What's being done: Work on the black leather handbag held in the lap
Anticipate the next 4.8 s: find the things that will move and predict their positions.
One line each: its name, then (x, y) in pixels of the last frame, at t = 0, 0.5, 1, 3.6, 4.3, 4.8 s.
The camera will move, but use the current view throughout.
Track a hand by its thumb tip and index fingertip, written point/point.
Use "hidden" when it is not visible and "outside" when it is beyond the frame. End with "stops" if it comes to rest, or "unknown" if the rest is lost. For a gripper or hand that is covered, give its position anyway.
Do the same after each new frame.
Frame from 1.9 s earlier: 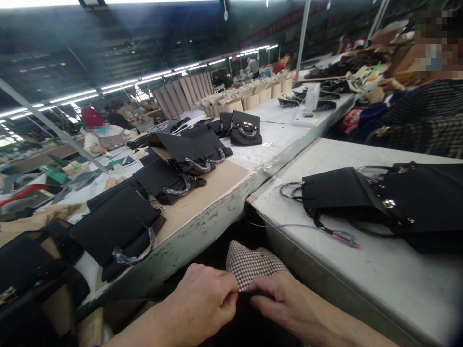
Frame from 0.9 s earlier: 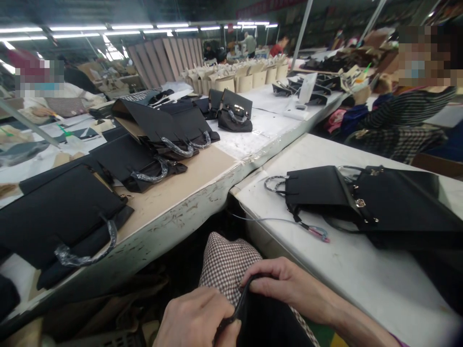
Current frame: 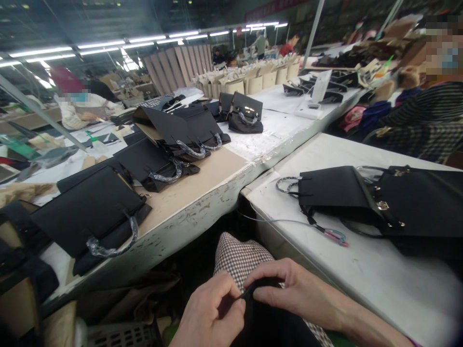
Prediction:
black leather handbag with dark lining: (271, 322) (273, 335) outside outside outside (345, 334)
left hand: (238, 301)/(234, 315) (232, 315)/(231, 320) (227, 334)/(228, 337) (236, 333)/(232, 333) (218, 274)/(227, 270) outside/(241, 288)
right hand: (259, 297)/(245, 296) (250, 316)/(245, 303) (246, 334)/(242, 316) (248, 324)/(242, 317) (252, 300)/(252, 306) unknown

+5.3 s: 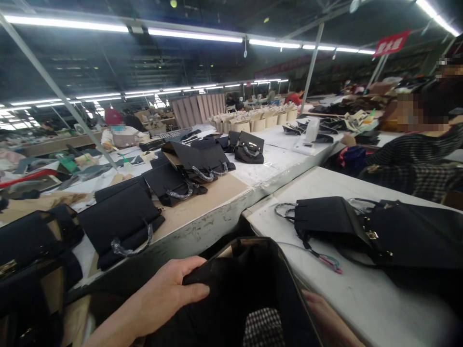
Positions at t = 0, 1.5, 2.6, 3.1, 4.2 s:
black leather handbag with dark lining: (242, 299) (225, 300) (234, 294) (239, 289) (248, 281)
left hand: (214, 290)/(219, 282) (187, 316)/(188, 314) (200, 292)/(202, 283) (211, 272)/(216, 281) (226, 264)/(233, 274)
right hand: (286, 284)/(283, 297) (225, 258)/(230, 262) (230, 259)/(234, 263) (231, 258)/(235, 262) (259, 271)/(259, 271)

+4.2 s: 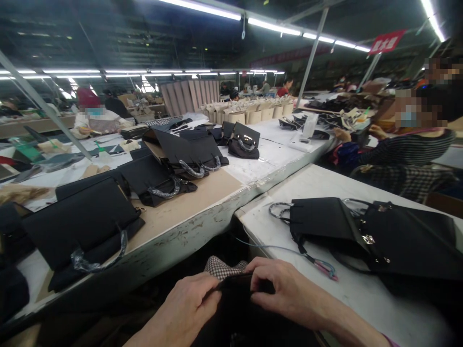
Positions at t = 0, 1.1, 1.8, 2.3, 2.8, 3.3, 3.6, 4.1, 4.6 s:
left hand: (215, 292)/(223, 305) (217, 299)/(222, 312) (218, 297)/(225, 315) (212, 293)/(223, 295) (222, 281)/(231, 291) (223, 285)/(229, 300) (232, 285)/(233, 294) (239, 279)/(239, 281) (239, 281)/(241, 286)
right hand: (256, 299)/(257, 301) (266, 289)/(245, 297) (251, 285)/(248, 297) (243, 281)/(241, 289) (244, 277)/(245, 281) (246, 279)/(246, 284) (247, 280)/(246, 269) (246, 277)/(248, 267) (257, 286)/(248, 275)

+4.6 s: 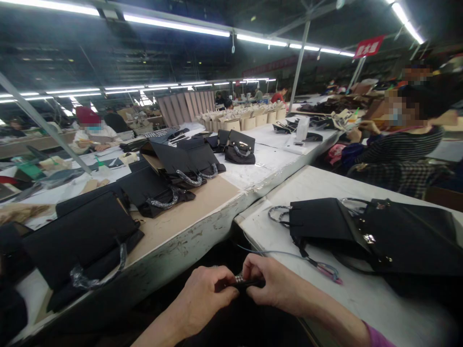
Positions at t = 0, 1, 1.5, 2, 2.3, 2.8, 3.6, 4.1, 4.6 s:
black leather handbag with dark lining: (245, 320) (236, 336) (246, 346) (255, 344) (260, 346) outside (221, 339) (216, 343) (204, 342)
left hand: (237, 289)/(239, 294) (230, 298)/(231, 301) (220, 329)/(234, 297) (246, 311)/(239, 306) (241, 304)/(236, 305) (244, 307)/(237, 309) (225, 310)/(220, 308) (217, 305)/(212, 309) (210, 320)/(214, 303)

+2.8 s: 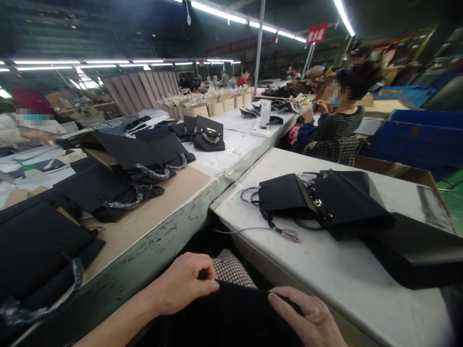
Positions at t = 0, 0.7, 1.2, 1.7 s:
black leather handbag with dark lining: (231, 316) (196, 319) (191, 324) (179, 327)
left hand: (216, 284)/(209, 288) (198, 293)/(192, 293) (189, 290)/(184, 295) (183, 306)/(186, 290)
right hand: (271, 293)/(267, 306) (224, 288)/(229, 305) (221, 294)/(230, 315) (202, 287)/(204, 298)

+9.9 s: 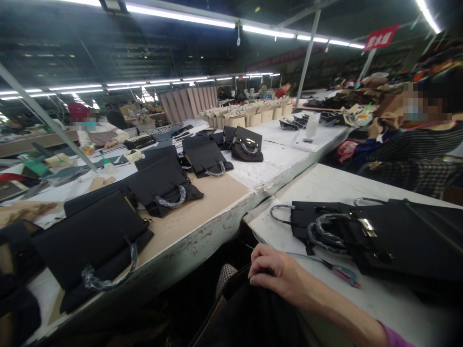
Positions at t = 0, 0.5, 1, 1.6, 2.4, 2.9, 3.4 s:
black leather handbag with dark lining: (253, 313) (245, 319) outside outside (245, 343) (241, 334) (242, 327)

